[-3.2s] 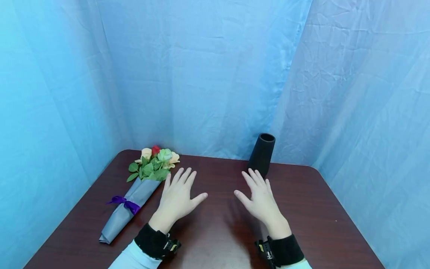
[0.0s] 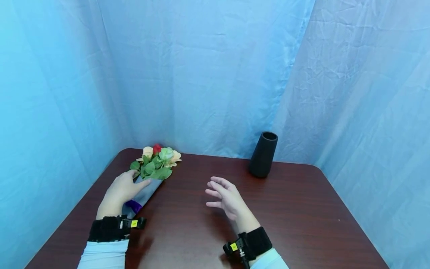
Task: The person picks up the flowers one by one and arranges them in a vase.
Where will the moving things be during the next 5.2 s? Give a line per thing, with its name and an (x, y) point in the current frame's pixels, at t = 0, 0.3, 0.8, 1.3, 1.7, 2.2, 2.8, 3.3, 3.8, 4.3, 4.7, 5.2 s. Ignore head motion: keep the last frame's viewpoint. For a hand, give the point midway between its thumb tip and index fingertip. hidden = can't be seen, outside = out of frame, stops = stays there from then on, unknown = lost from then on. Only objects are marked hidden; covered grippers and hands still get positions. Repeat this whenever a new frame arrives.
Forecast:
rose bouquet in gray wrapping paper: (145, 190) (145, 190) (145, 190) (145, 189) (144, 189) (143, 189) (143, 188) (142, 189) (141, 189) (150, 192) (156, 194) (167, 195)
purple satin ribbon: (133, 205) (133, 205) (133, 205) (133, 205) (133, 205) (131, 205) (131, 206) (130, 207) (129, 207) (137, 212) (146, 215) (162, 216)
left hand: (145, 176) (139, 179) (136, 186) (135, 190) (136, 191) (135, 192) (136, 193) (136, 194) (135, 195) (143, 200) (148, 205) (161, 207)
right hand: (212, 180) (203, 180) (188, 184) (185, 185) (186, 184) (184, 183) (180, 179) (177, 180) (173, 179) (178, 183) (184, 185) (194, 188)

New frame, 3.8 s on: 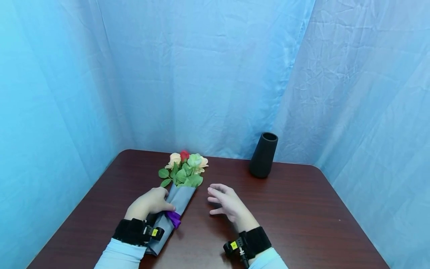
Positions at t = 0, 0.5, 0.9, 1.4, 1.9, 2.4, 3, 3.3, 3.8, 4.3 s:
rose bouquet in gray wrapping paper: (180, 197) (189, 200) (197, 202) (208, 203) stops
purple satin ribbon: (172, 216) (181, 220) (192, 224) (208, 225) (208, 224) (206, 224) (203, 222) stops
left hand: (173, 204) (182, 208) (189, 213) (202, 215) (202, 214) (201, 214) (194, 194) (190, 191) (186, 199) (187, 212)
right hand: (210, 186) (216, 189) (221, 191) (231, 194) (228, 195) (231, 193) (239, 186) (241, 183) (238, 186) (226, 204)

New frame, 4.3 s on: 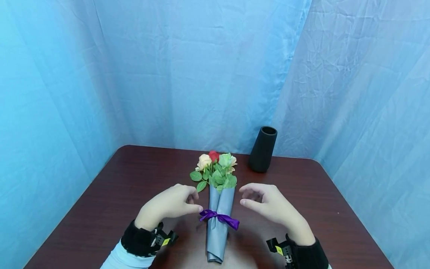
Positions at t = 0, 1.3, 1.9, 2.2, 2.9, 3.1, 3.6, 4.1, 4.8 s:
left hand: (202, 205) (204, 218) (203, 218) (203, 219) (204, 221) (205, 221) (206, 224) (202, 219) (208, 208)
right hand: (241, 197) (234, 219) (232, 224) (233, 219) (230, 216) (229, 219) (230, 222) (229, 222) (229, 214)

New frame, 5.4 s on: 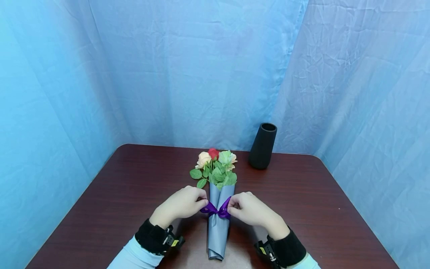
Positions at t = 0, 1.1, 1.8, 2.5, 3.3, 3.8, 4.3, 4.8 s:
left hand: (207, 203) (203, 205) (200, 204) (194, 200) (188, 196) (183, 193) (177, 190) (171, 187)
right hand: (231, 210) (236, 210) (239, 209) (244, 207) (249, 204) (252, 203) (258, 201) (265, 199)

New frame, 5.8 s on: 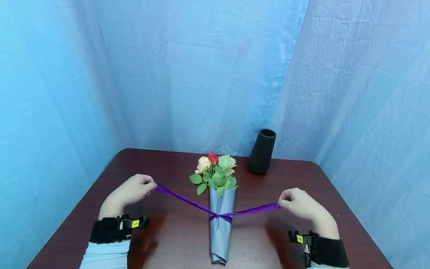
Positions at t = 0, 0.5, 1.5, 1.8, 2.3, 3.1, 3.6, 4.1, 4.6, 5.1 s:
left hand: (156, 188) (159, 184) (190, 185) (201, 193) (209, 207) (213, 221) (216, 223) (213, 220) stops
right hand: (281, 204) (281, 204) (265, 185) (252, 193) (236, 206) (228, 218) stops

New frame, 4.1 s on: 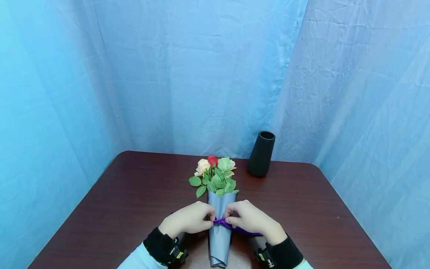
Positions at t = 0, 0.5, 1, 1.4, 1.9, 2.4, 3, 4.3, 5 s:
purple satin ribbon: (220, 221) (220, 221) (220, 221) (220, 221) (218, 211) (203, 219) (200, 219) (200, 223) (201, 224)
left hand: (213, 222) (213, 220) (214, 222) (212, 219) (208, 209) (196, 198) (180, 186) (161, 187) (153, 198)
right hand: (228, 220) (229, 221) (227, 222) (230, 224) (234, 213) (240, 202) (253, 192) (285, 196) (290, 203)

